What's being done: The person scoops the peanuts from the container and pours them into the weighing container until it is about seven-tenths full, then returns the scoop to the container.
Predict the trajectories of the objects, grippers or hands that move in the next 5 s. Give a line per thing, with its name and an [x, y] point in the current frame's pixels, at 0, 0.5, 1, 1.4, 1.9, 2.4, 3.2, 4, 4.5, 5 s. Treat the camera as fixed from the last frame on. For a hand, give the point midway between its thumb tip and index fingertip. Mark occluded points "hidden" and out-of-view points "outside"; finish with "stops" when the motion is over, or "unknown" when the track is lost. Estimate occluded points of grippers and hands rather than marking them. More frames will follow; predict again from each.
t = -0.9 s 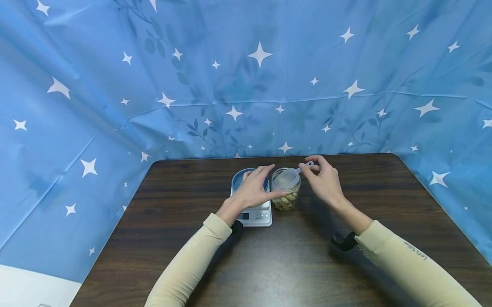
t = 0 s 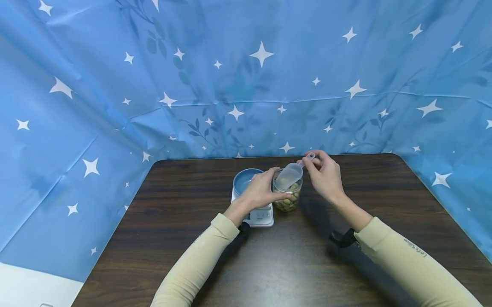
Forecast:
right hand: [308, 156] [304, 154] [293, 168] [292, 169] [291, 161] [295, 157] [299, 154] [302, 152] stops

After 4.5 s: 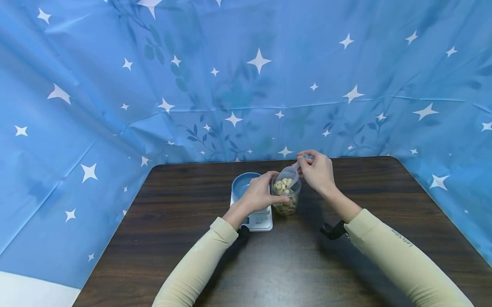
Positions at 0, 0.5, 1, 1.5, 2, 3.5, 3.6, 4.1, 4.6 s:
translucent plastic scoop: [290, 176] [291, 176] [294, 172] [296, 170] [296, 170] [297, 170] [297, 170] [298, 169] [294, 162]
small scoopful of peanuts: [284, 184] [284, 184] [285, 182] [286, 179] [285, 179] [286, 177] [286, 176] [290, 174] [285, 167]
left hand: [289, 187] [289, 186] [289, 186] [289, 187] [289, 187] [289, 186] [289, 186] [288, 186] [273, 182]
right hand: [301, 156] [304, 156] [309, 153] [315, 151] [315, 153] [319, 154] [320, 154] [323, 155] [318, 148]

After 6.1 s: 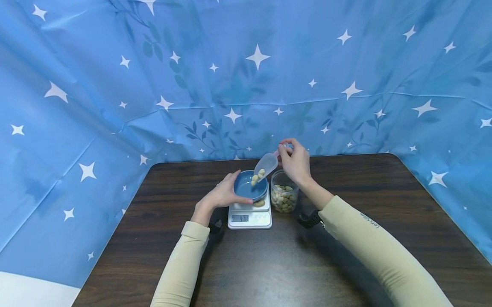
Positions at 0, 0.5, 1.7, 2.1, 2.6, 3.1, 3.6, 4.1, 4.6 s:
translucent plastic scoop: [268, 163] [273, 160] [291, 161] [290, 168] [286, 175] [286, 176] stops
small scoopful of peanuts: [258, 177] [247, 191] hidden hidden hidden hidden hidden hidden hidden
left hand: [249, 185] [249, 185] [276, 177] [283, 180] [286, 182] stops
right hand: [283, 143] [291, 139] [308, 139] [300, 146] [290, 156] [289, 160] [284, 167] [288, 162] [292, 157]

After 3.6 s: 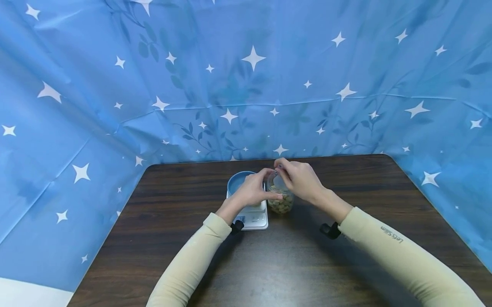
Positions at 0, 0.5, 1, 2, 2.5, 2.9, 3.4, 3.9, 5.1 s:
translucent plastic scoop: [280, 179] [282, 179] [283, 179] [284, 179] [281, 181] [281, 178] [283, 176] [285, 174] [288, 169]
large scoopful of peanuts: hidden hidden hidden hidden hidden [276, 184] [278, 182] [278, 180] [280, 174]
right hand: [280, 167] [284, 162] [287, 158] [290, 158] [284, 163] [289, 157] [295, 155] [300, 153] [310, 151]

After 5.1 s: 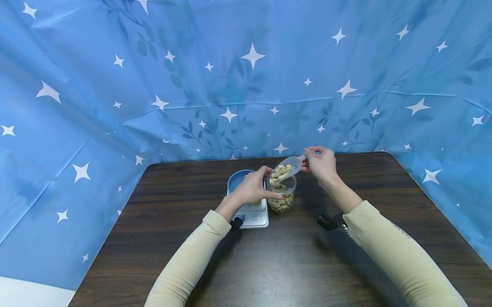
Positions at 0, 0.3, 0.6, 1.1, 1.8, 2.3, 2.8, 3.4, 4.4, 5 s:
translucent plastic scoop: [288, 167] [288, 168] [289, 168] [292, 165] [293, 162] [291, 158] [280, 159] [269, 162] [265, 160] [263, 159]
large scoopful of peanuts: [281, 173] [280, 174] [281, 173] [284, 170] [286, 166] [283, 162] [273, 162] [262, 167] [260, 166] [249, 186]
left hand: [282, 184] [282, 184] [282, 184] [282, 184] [281, 181] [267, 180] [253, 180] [247, 183] unknown
right hand: [310, 150] [308, 149] [308, 150] [314, 149] [316, 146] [315, 141] [303, 141] [290, 143] [278, 137] [273, 136]

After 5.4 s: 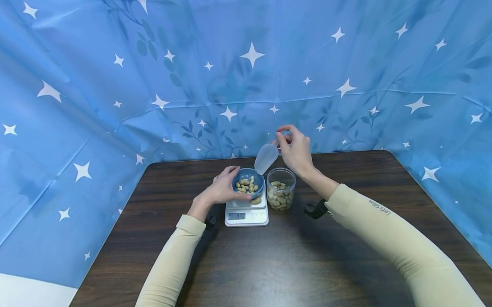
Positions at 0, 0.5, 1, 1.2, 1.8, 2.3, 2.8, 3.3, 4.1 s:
translucent plastic scoop: [268, 156] [279, 154] [282, 164] [280, 168] [278, 174] stops
left hand: [249, 181] [264, 177] [276, 180] [279, 181] stops
right hand: [280, 131] [292, 130] [289, 141] [285, 148] [278, 163] [280, 161] [280, 158] [281, 157] [284, 154]

